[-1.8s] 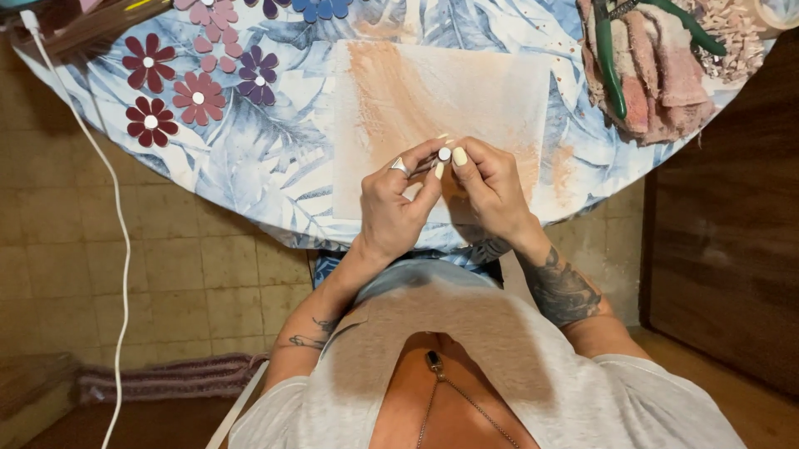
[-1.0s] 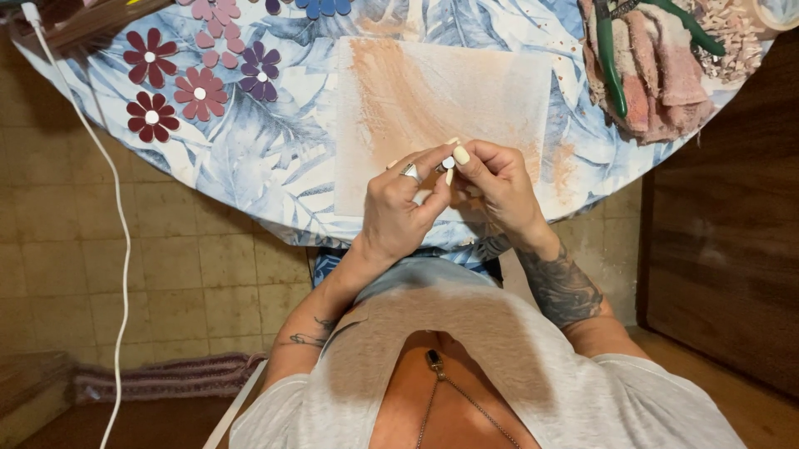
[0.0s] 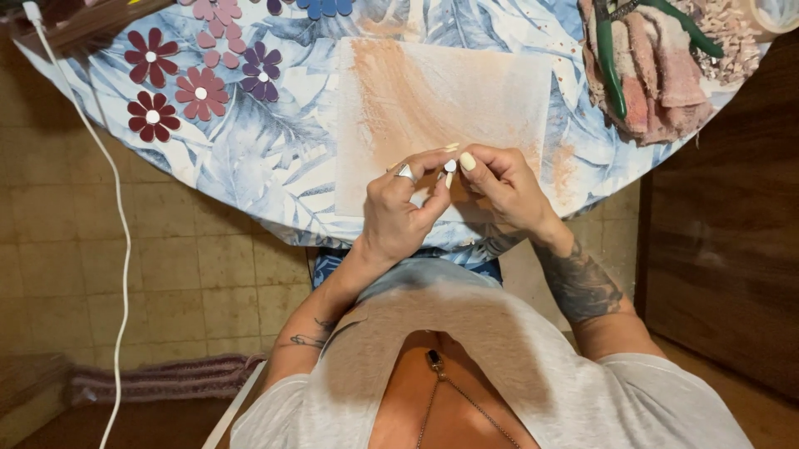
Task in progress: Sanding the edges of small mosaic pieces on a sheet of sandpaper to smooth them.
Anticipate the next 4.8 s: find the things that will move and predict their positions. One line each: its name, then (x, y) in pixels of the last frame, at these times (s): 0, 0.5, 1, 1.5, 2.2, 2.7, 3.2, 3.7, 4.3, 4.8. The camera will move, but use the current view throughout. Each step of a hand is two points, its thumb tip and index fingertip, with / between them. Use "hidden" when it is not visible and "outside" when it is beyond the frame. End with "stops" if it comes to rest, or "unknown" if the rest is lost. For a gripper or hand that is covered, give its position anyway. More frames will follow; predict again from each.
small white round mosaic piece: (451, 166) (451, 173) hidden hidden (459, 156) (462, 156) hidden hidden (443, 99) (442, 108)
left hand: (447, 175)/(454, 156) (443, 182)/(458, 160) (431, 196)/(430, 169) (426, 203)/(427, 170) (444, 172)/(456, 139) (453, 168)/(461, 149) (439, 193)/(437, 167) (443, 188)/(439, 150) (424, 123)/(437, 89) (439, 125)/(439, 99)
right hand: (458, 156)/(460, 189) (449, 173)/(455, 193) (498, 177)/(507, 179) (402, 82)/(422, 93) (463, 156)/(469, 170) (469, 154)/(473, 170) (435, 121)/(446, 131) (503, 134)/(512, 132) (449, 95)/(449, 130) (453, 106)/(450, 141)

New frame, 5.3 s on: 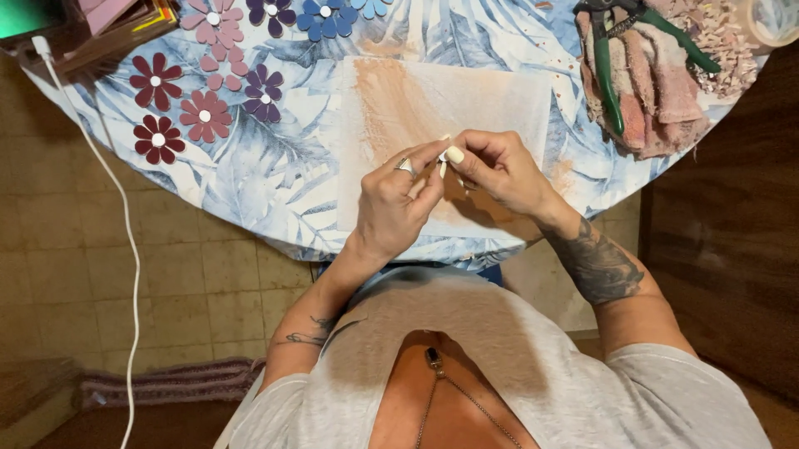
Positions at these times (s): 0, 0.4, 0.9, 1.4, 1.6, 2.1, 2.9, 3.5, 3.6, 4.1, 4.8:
small white round mosaic piece: (444, 156) (451, 155) (458, 154) (465, 153) (446, 154) (439, 155) hidden hidden hidden hidden (233, 63)
left hand: (437, 168)/(447, 143) (424, 188)/(429, 161) (439, 221)/(439, 184) (432, 188)/(431, 146) (426, 177)/(434, 144) (425, 174)/(436, 145) (403, 179)/(401, 148) (312, 170)/(288, 139) (308, 170)/(290, 141) stops
right hand: (447, 152)/(453, 176) (446, 149)/(453, 160) (433, 91)/(448, 98) (472, 155)/(473, 165) (447, 156)/(448, 175) (450, 153)/(447, 179) (409, 155)/(412, 168) (263, 63)/(263, 66) (239, 58)/(240, 57) (201, 47)/(220, 47) (225, 78)/(227, 61)

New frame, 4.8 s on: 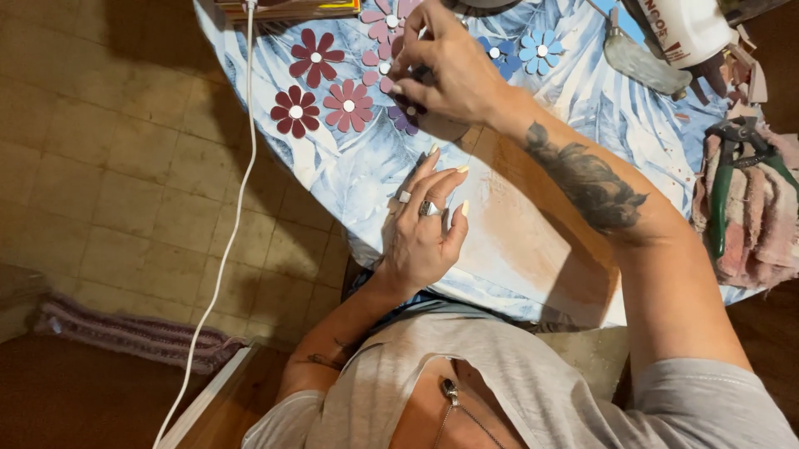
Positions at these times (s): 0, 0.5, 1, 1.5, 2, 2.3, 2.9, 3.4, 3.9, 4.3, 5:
pink petal-shaped mosaic piece: hidden hidden hidden (508, 187) (556, 228) (560, 232) (591, 255) (585, 257) (582, 255) hidden hidden
left hand: (457, 200)/(462, 174) (455, 200)/(459, 175) (456, 199)/(460, 175) (519, 213)/(504, 177) (575, 242)/(579, 228) (575, 247)/(582, 236) (552, 322)/(564, 291) (585, 275)/(595, 244) (589, 272)/(599, 259) (554, 315)/(567, 279) (547, 333)/(559, 278)
right hand: (392, 84)/(400, 70) (386, 88)/(394, 76) (388, 86)/(393, 79) (522, 189)/(533, 169) (582, 229)/(572, 226) (574, 243)/(564, 256) (608, 266)/(610, 267) (606, 263)/(598, 279) (600, 259)/(590, 274) (605, 288)/(614, 292) (591, 271)/(600, 273)

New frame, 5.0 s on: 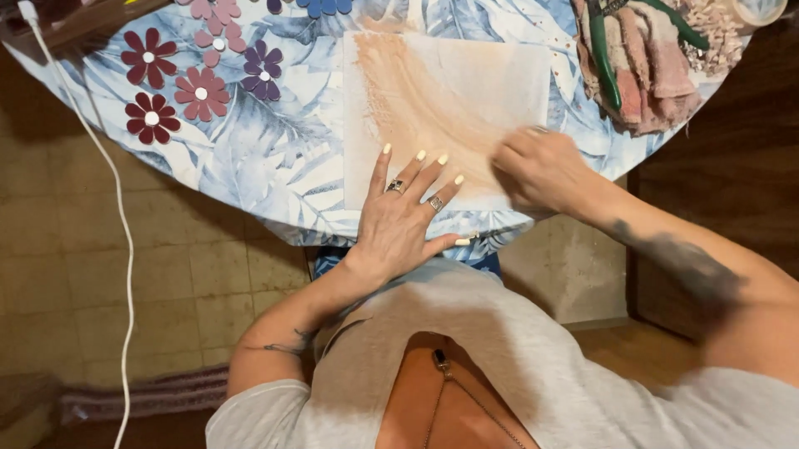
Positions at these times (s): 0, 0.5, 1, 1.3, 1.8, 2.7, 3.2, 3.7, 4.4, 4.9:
left hand: (465, 240)/(458, 185) (464, 242)/(459, 183) (462, 243)/(456, 182) (462, 243)/(457, 181) (452, 174)/(451, 132) (459, 169)/(458, 148) (465, 196)/(459, 162) (460, 225)/(454, 174) (464, 234)/(452, 175) (467, 231)/(455, 173)
right hand: (493, 168)/(502, 167) (403, 84)/(413, 83) (413, 89)/(419, 98) (462, 155)/(470, 151) (470, 154)/(473, 173) (460, 148)/(471, 168) (491, 170)/(495, 174) (417, 70)/(419, 77) (396, 80)/(407, 76) (510, 142)/(514, 146)

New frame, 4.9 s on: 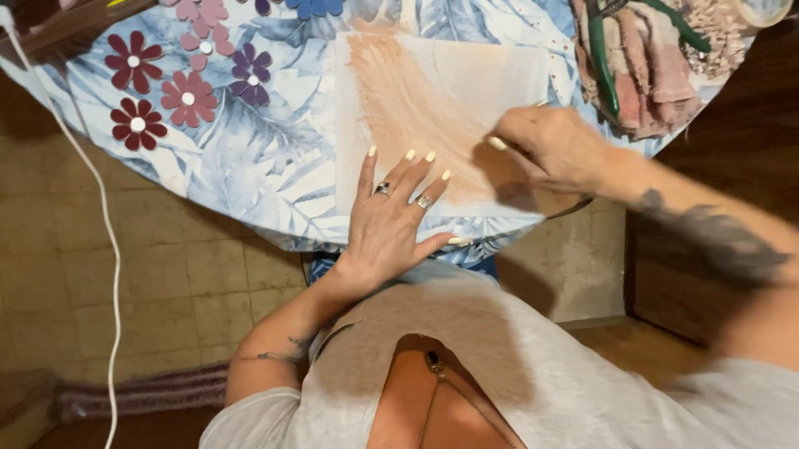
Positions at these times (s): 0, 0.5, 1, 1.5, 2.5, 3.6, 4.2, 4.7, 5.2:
pink petal-shaped mosaic piece: hidden (471, 152) hidden hidden hidden hidden (443, 145) (436, 149) hidden
left hand: (460, 236)/(448, 177) (465, 233)/(448, 175) (459, 228)/(448, 175) (450, 202)/(442, 154) (438, 216)/(433, 178) (440, 235)/(427, 180) (438, 169)/(435, 132) (439, 161)/(438, 142) (432, 219)/(422, 172)
right hand: (505, 145)/(509, 148) (473, 148)/(475, 163) (396, 70)/(409, 86) (496, 152)/(500, 152) (495, 165)/(504, 165) (390, 112)/(397, 106) (451, 145)/(454, 158) (445, 144)/(451, 159) (402, 113)/(414, 120)

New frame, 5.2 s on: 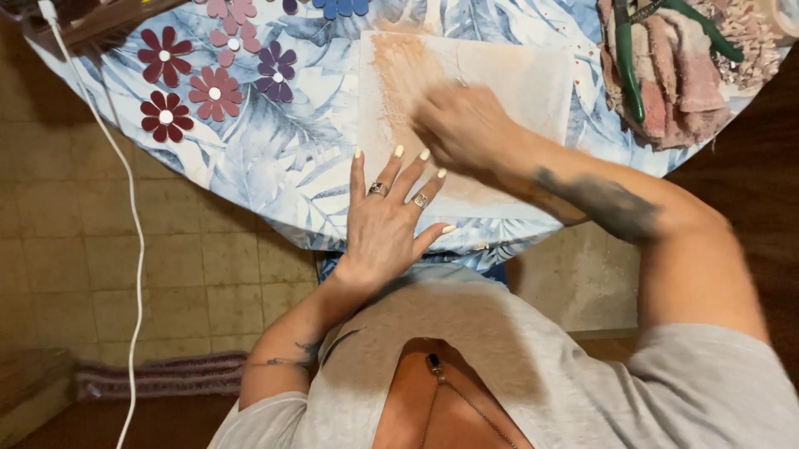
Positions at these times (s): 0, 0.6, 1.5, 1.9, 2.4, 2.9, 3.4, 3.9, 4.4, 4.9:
left hand: (449, 224)/(441, 177) (452, 228)/(440, 176) (458, 190)/(455, 149) (464, 180)/(468, 164) (453, 229)/(443, 183) (450, 234)/(442, 184) (453, 240)/(441, 184) (458, 194)/(453, 152) (463, 179)/(468, 158) (451, 221)/(444, 179)
right hand: (423, 117)/(435, 125) (481, 167)/(487, 163) (473, 167)/(481, 181) (470, 167)/(481, 183) (471, 166)/(479, 163) (494, 179)/(501, 179) (397, 85)/(419, 93) (487, 164)/(490, 173) (464, 169)/(473, 182) (493, 177)/(502, 174)

